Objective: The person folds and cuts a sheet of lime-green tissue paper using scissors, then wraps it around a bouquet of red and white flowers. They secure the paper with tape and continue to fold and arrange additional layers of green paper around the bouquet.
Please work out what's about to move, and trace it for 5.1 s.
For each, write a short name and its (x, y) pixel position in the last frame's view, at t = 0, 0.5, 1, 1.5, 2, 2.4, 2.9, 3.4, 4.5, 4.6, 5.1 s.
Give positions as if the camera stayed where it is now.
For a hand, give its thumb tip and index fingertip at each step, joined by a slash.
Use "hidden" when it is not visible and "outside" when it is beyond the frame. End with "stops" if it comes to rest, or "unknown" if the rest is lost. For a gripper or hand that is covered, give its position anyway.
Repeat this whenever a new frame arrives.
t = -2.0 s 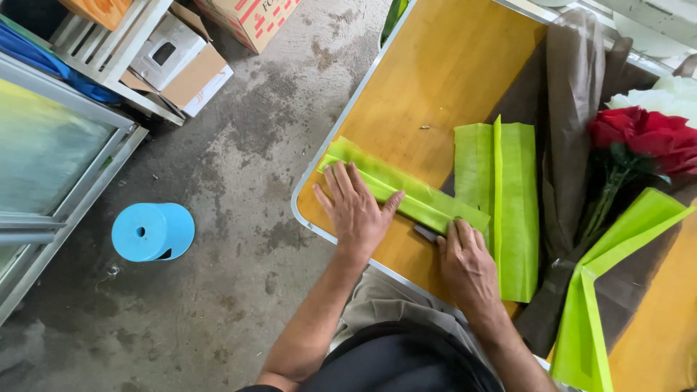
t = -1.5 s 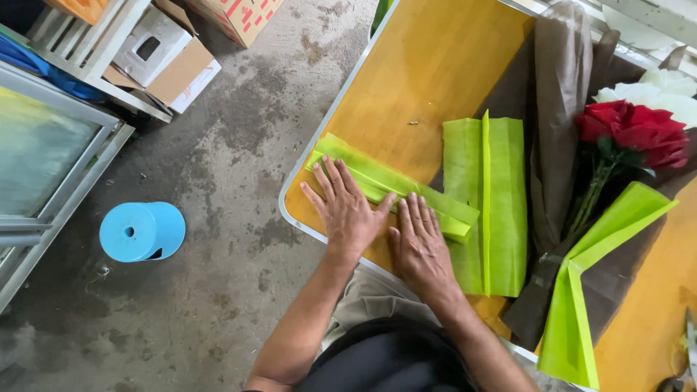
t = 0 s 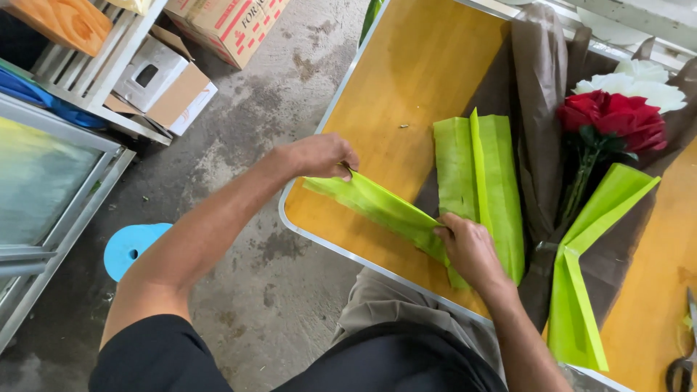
left hand: (348, 181)/(355, 173) (329, 179)/(329, 187) (328, 196)/(328, 195) (375, 215)/(336, 199) (372, 201)/(341, 168) (332, 180)/(304, 145) (427, 271)/(408, 212) (352, 219)/(330, 182) (394, 240)/(371, 228) (396, 229)/(398, 243) (375, 159)/(385, 155)
right hand: (439, 233)/(436, 226) (441, 244)/(436, 241) (437, 254)/(428, 255) (419, 241)/(417, 241) (396, 242)/(374, 218) (397, 245)/(374, 221) (387, 255)/(372, 232) (430, 270)/(407, 243) (396, 238)/(402, 242) (395, 242)/(391, 238) (389, 268)/(390, 276)

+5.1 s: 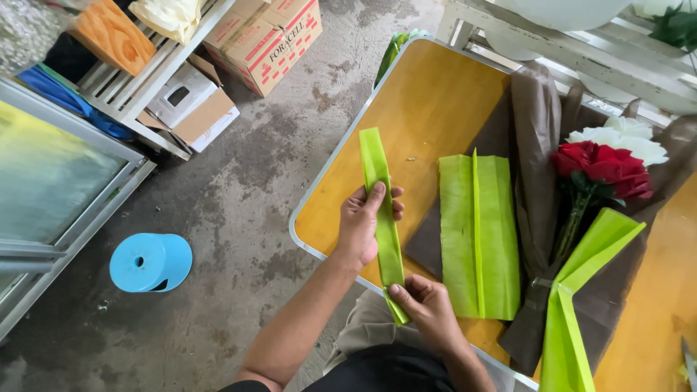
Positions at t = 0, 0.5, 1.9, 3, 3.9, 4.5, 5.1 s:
lime-green tissue paper sheet: (387, 226) (377, 235) (427, 239) (448, 226) (450, 270) (483, 288) (584, 337)
left hand: (383, 185)/(393, 183) (356, 156)/(361, 153) (426, 247)/(436, 243) (444, 235)/(450, 214) (441, 286)/(447, 288) (483, 297)/(485, 301) (569, 336)/(575, 340)
right hand: (390, 289)/(391, 297) (398, 297)/(396, 303) (420, 263)/(413, 259) (457, 257)/(442, 232) (510, 216)/(516, 215) (511, 253)/(500, 250) outside/(683, 307)

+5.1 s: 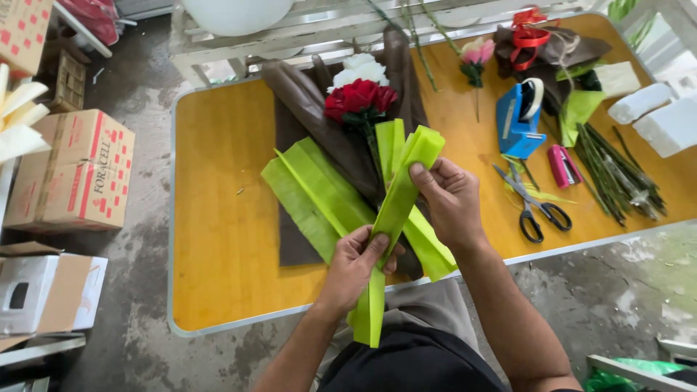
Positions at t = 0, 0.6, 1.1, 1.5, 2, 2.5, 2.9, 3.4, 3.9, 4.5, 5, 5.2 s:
lime-green tissue paper sheet: (386, 231) (444, 186) (433, 168) (449, 171) (527, 161) (527, 153) (537, 146) (538, 145) (536, 148) (537, 150) (531, 155) (531, 157)
piece of clear tape: hidden hidden (536, 133) (531, 121) (556, 105) (553, 116) (548, 136) (545, 144) (543, 148) (541, 154) (535, 158) (532, 165)
left hand: (388, 236)/(396, 235) (448, 190)/(446, 191) (438, 169)/(444, 168) (450, 172)/(453, 179) (536, 163)/(539, 165) (529, 150)/(532, 150) (534, 152)/(536, 151) (538, 150)/(536, 148) (533, 150)/(528, 148) (538, 150)/(532, 152) (532, 152)/(526, 154) (532, 154)/(527, 154)
right hand: (409, 157)/(406, 167) (490, 114)/(479, 123) (546, 117)/(551, 146) (536, 122)/(532, 125) (564, 106)/(558, 108) (558, 132)/(567, 144) (551, 144)/(560, 162) (548, 148)/(557, 166) (544, 148)/(554, 168) (544, 153)/(552, 166) (556, 144)/(568, 162) (603, 158)/(622, 158)

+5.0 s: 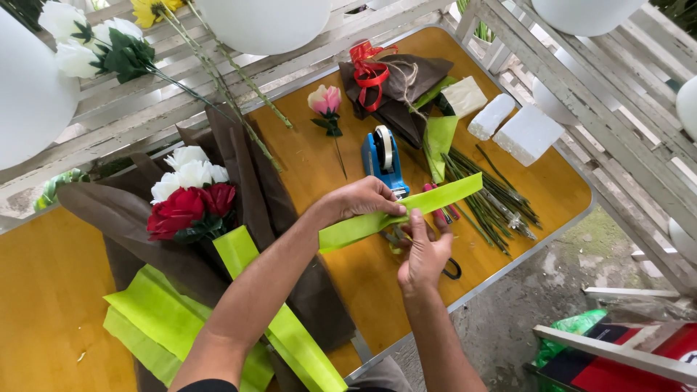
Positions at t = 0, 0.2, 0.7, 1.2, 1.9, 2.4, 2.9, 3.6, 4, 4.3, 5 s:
lime-green tissue paper sheet: (402, 211) (403, 213) (413, 225) (418, 231) (415, 231) (419, 249) (384, 302) (283, 330) (276, 341) (260, 338) (264, 289)
piece of clear tape: (407, 215) (407, 221) (416, 231) (418, 236) (416, 237) (413, 230) (362, 247) (283, 269) (251, 287) hidden hidden
thin yellow-green paper scrap: hidden hidden hidden hidden hidden (398, 214) (347, 246) (287, 262) (247, 283) hidden hidden
left hand: (402, 211)/(399, 209) (402, 211)/(399, 209) (411, 225)/(406, 223) (413, 233)/(410, 231) (410, 234)/(408, 232) (417, 254)/(412, 252) (382, 310)/(379, 299) (280, 333)/(286, 323) (272, 343)/(282, 333) (259, 345)/(252, 314) (242, 305)/(250, 280)
right hand: (414, 211)/(435, 216) (458, 223)/(474, 222) (418, 229)/(422, 218) (399, 209)/(399, 194) (406, 209)/(398, 200) (410, 221)/(401, 211) (363, 243)/(362, 245) (304, 263)/(298, 256) (251, 279)/(246, 284) (265, 291)/(254, 287) (275, 279)/(270, 273)

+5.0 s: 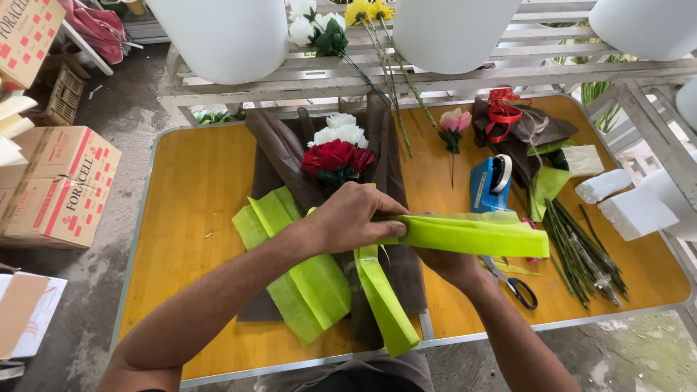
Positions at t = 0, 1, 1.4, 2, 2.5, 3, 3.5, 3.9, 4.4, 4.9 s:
lime-green tissue paper sheet: (408, 230) (366, 200) (362, 208) (331, 204) (349, 221) (347, 231) (349, 230) (349, 233) (304, 243) (194, 266)
lime-green tissue paper sheet: (296, 272) (296, 272) (296, 272) (296, 272) (296, 272) (296, 272) (296, 272) (296, 272) (296, 272) (292, 259)
piece of clear tape: hidden (382, 215) (376, 215) (369, 219) (363, 222) (365, 231) (361, 232) (352, 236) (306, 243) (199, 261)
thin yellow-green paper scrap: hidden (396, 240) (426, 236) (456, 231) (452, 242) stops
left hand: (409, 226)/(412, 214) (365, 200)/(364, 201) (358, 206)/(359, 209) (327, 209)/(327, 203) (346, 223)/(348, 224) (350, 230)/(344, 228) (353, 231)/(340, 230) (355, 240)/(349, 232) (303, 247)/(306, 237) (193, 265)/(163, 254)
right hand: (406, 231)/(404, 225) (410, 243)/(407, 228) (400, 227)/(385, 203) (471, 233)/(476, 217) (404, 214)/(362, 215) (376, 232)/(370, 231) (375, 237)/(369, 230) (359, 245)/(357, 236) (343, 258)/(322, 254) (293, 291)/(286, 265)

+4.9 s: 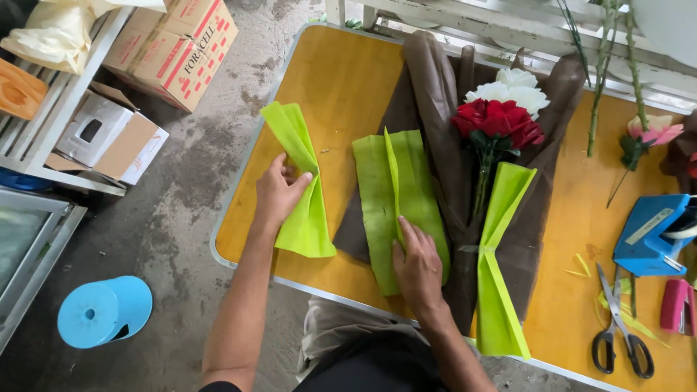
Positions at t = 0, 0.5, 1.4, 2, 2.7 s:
lime-green tissue paper sheet: (399, 209) (402, 209) (385, 216) (365, 220) (354, 224)
left hand: (311, 178)/(285, 154) (398, 229)/(367, 208) (375, 217)/(366, 198) (364, 217)/(355, 194) (332, 194)/(324, 181)
right hand: (397, 243)/(401, 216) (381, 261)/(382, 235) (415, 241)/(431, 215) (380, 261)/(375, 224) (382, 265)/(370, 245)

